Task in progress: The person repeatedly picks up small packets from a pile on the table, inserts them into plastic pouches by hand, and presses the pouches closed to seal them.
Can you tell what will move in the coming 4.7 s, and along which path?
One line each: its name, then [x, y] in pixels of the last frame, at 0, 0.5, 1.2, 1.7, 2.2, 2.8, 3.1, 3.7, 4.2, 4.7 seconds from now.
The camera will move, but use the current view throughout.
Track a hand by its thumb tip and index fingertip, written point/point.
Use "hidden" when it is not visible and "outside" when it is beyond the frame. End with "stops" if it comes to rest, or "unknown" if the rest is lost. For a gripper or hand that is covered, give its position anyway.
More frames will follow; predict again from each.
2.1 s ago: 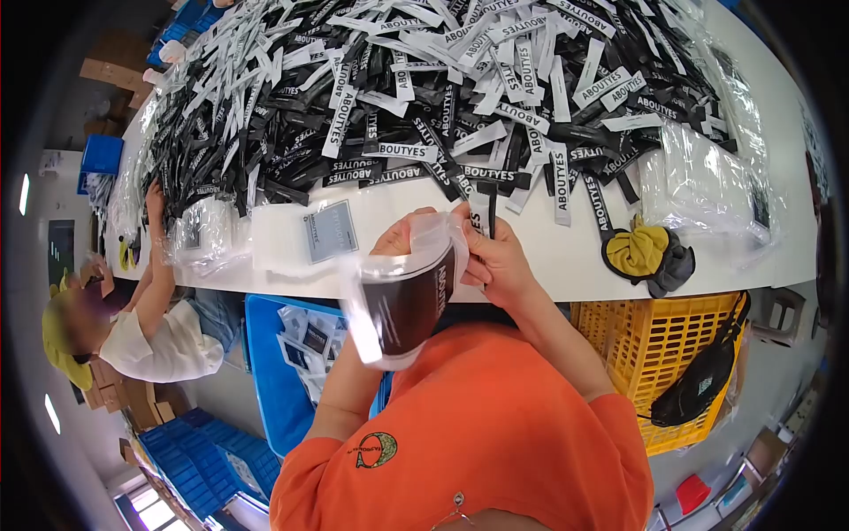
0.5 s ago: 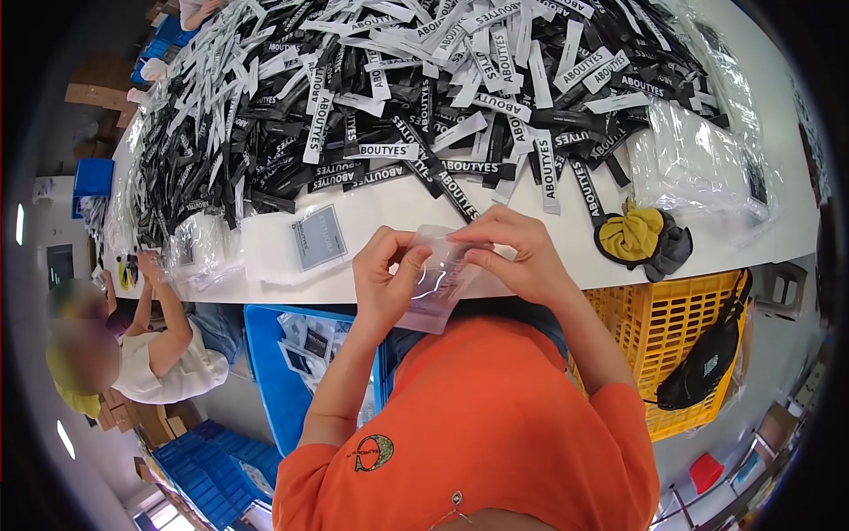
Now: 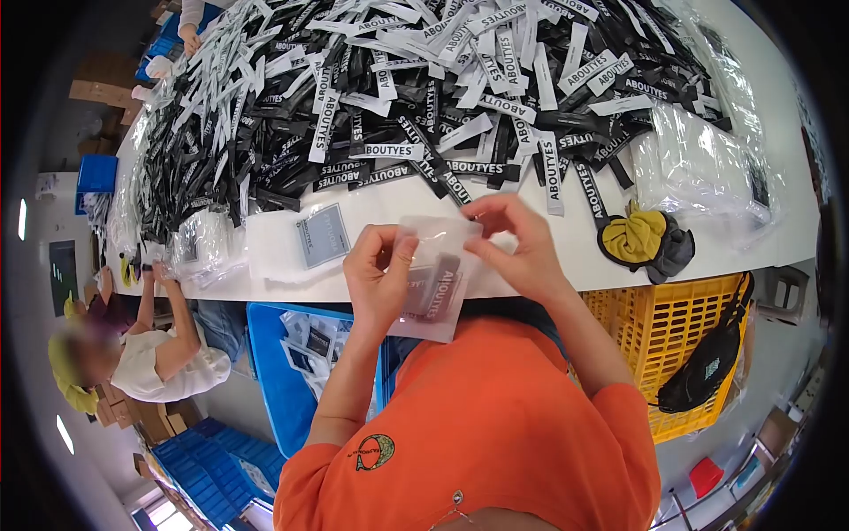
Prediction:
frosted plastic pouch: [432, 277] [432, 278] [317, 354] hidden hidden hidden hidden hidden hidden hidden
frosted plastic pouch: hidden hidden [317, 237] [317, 237] [323, 243] [376, 269] [414, 286] [484, 294] [420, 290] [402, 271]
black and white packet pair: hidden hidden hidden [437, 245] [475, 224] [442, 233] [458, 245] [475, 229] [472, 224] [466, 261]
left hand: [413, 238]/[409, 239] [409, 238]/[418, 231] [302, 326]/[307, 308] [386, 156]/[390, 141] [356, 218]/[337, 198] [359, 230]/[356, 231] [414, 275]/[415, 262] [435, 253]/[439, 261] [394, 238]/[414, 229] [401, 286]/[412, 233]
right hand: [467, 241]/[470, 211] [441, 232]/[436, 235] [455, 177]/[461, 164] [455, 242]/[451, 227] [472, 227]/[475, 207] [423, 247]/[416, 233] [427, 273]/[445, 275] [435, 249]/[436, 249] [436, 244]/[436, 234] [483, 245]/[474, 237]

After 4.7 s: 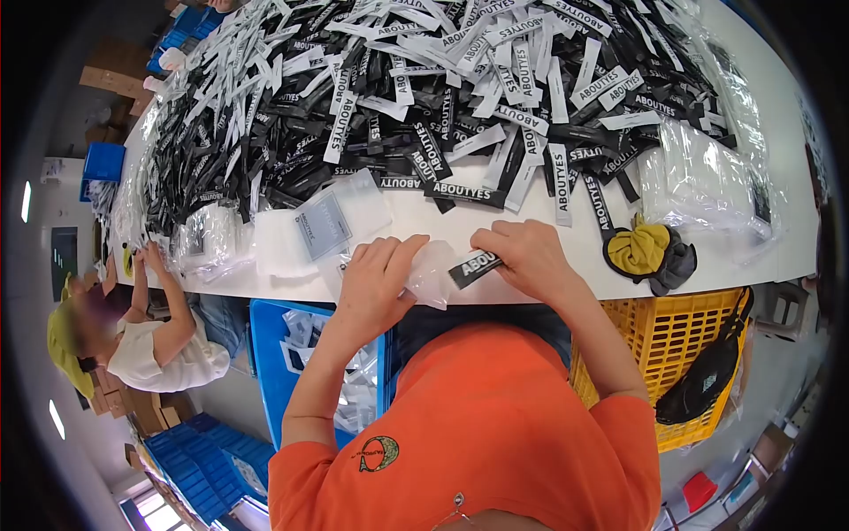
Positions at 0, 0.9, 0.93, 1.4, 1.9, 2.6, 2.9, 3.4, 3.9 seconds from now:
frosted plastic pouch: [414, 273] [456, 257] [455, 269] [449, 281] [443, 285] hidden hidden hidden hidden
black and white packet pair: [476, 267] [461, 262] [465, 264] [448, 292] [451, 296] hidden hidden hidden hidden
frosted plastic pouch: [332, 222] [332, 222] [332, 222] [332, 222] [332, 222] [340, 220] [360, 224] [411, 297] [418, 295]
black and white packet pair: hidden hidden hidden hidden hidden [495, 163] [524, 201] [472, 241] [479, 239]
left hand: [411, 289]/[425, 237] [468, 275]/[444, 216] [460, 267]/[442, 222] [431, 246]/[430, 245] [422, 247]/[431, 243] [370, 213]/[345, 179] [368, 201]/[355, 192] [427, 273]/[422, 262] [432, 283]/[428, 264]
right hand: [493, 251]/[484, 243] [480, 256]/[481, 237] [481, 254]/[481, 235] [476, 270]/[470, 258] [451, 248]/[448, 257] [488, 169]/[485, 160] [489, 207]/[493, 205] [440, 261]/[447, 264] [446, 269]/[451, 266]

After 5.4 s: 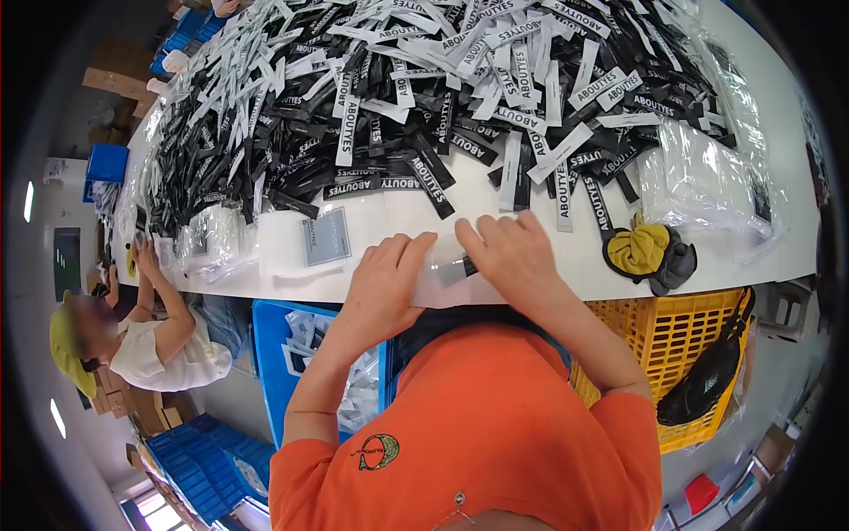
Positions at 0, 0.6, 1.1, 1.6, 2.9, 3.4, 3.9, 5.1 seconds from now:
frosted plastic pouch: [432, 272] [450, 263] [445, 274] [450, 273] hidden hidden hidden hidden
black and white packet pair: [459, 268] [464, 255] [456, 273] [454, 285] hidden hidden hidden hidden
frosted plastic pouch: [326, 236] [326, 236] [326, 236] [326, 236] [347, 235] [424, 276] [440, 305] [428, 273]
black and white packet pair: hidden hidden hidden hidden [509, 206] [484, 233] [486, 217] [476, 256]
single black packet: [293, 204] [293, 204] [293, 204] [293, 204] [255, 221] [290, 239] stops
left hand: [420, 290]/[432, 238] [459, 276]/[439, 206] [437, 244]/[434, 244] [442, 247]/[445, 249] [337, 204]/[325, 206] [433, 271]/[436, 261] [415, 228]/[439, 226] [431, 281]/[436, 227]
right hand: [480, 245]/[470, 231] [476, 265]/[483, 233] [478, 269]/[466, 227] [463, 248]/[469, 256] [490, 211]/[492, 202] [446, 264]/[455, 268] [461, 234]/[456, 233] [481, 270]/[480, 224]

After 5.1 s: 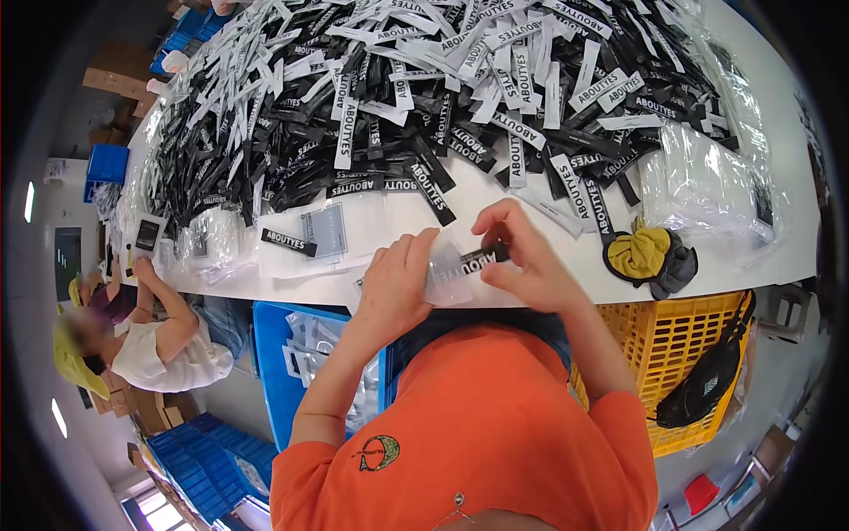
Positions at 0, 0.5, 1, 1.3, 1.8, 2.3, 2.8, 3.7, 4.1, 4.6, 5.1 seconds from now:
frosted plastic pouch: [427, 276] [437, 297] [443, 272] [442, 264] [416, 308] [330, 360] hidden hidden hidden hidden hidden
black and white packet pair: [475, 262] [452, 286] [450, 275] [453, 279] [421, 309] hidden hidden hidden hidden hidden hidden
frosted plastic pouch: [325, 232] [325, 232] [325, 232] [325, 232] [325, 232] [325, 232] [325, 232] [376, 259] [419, 290] [422, 300] [422, 279]
black and white packet pair: hidden hidden hidden hidden hidden hidden [539, 205] [456, 243] [475, 247] [485, 238] [499, 239]
left hand: [430, 285]/[434, 231] [438, 245]/[436, 237] [437, 235]/[431, 230] [427, 226]/[423, 222] [374, 270]/[387, 281] [287, 248]/[290, 232] [379, 199]/[372, 168] [352, 214]/[351, 208] [419, 277]/[423, 266] [421, 231]/[441, 238] [439, 285]/[434, 232]
right hand: [480, 276]/[479, 229] [478, 266]/[470, 238] [467, 271]/[458, 218] [469, 253]/[475, 240] [436, 265]/[427, 276] [456, 204]/[462, 197] [541, 217]/[550, 207] [430, 237]/[426, 221] [436, 273]/[453, 279] [469, 231]/[461, 238] [498, 240]/[487, 222]

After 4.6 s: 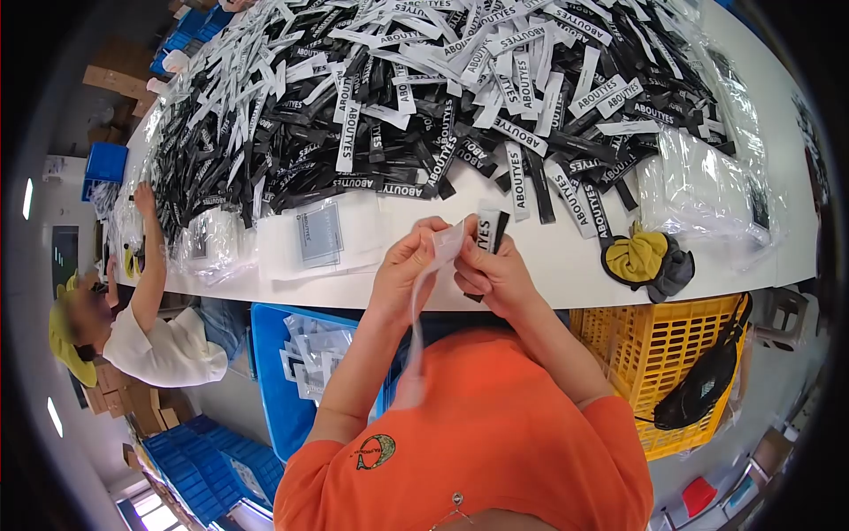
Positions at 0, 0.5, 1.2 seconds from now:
frosted plastic pouch: [423, 303] [424, 281] [438, 262]
black and white packet pair: [487, 242] [500, 242] [451, 259]
left hand: [423, 234]/[443, 241] [440, 288]/[436, 235] [437, 284]/[433, 223]
right hand: [471, 235]/[463, 241] [498, 244]/[488, 226] [473, 276]/[465, 250]

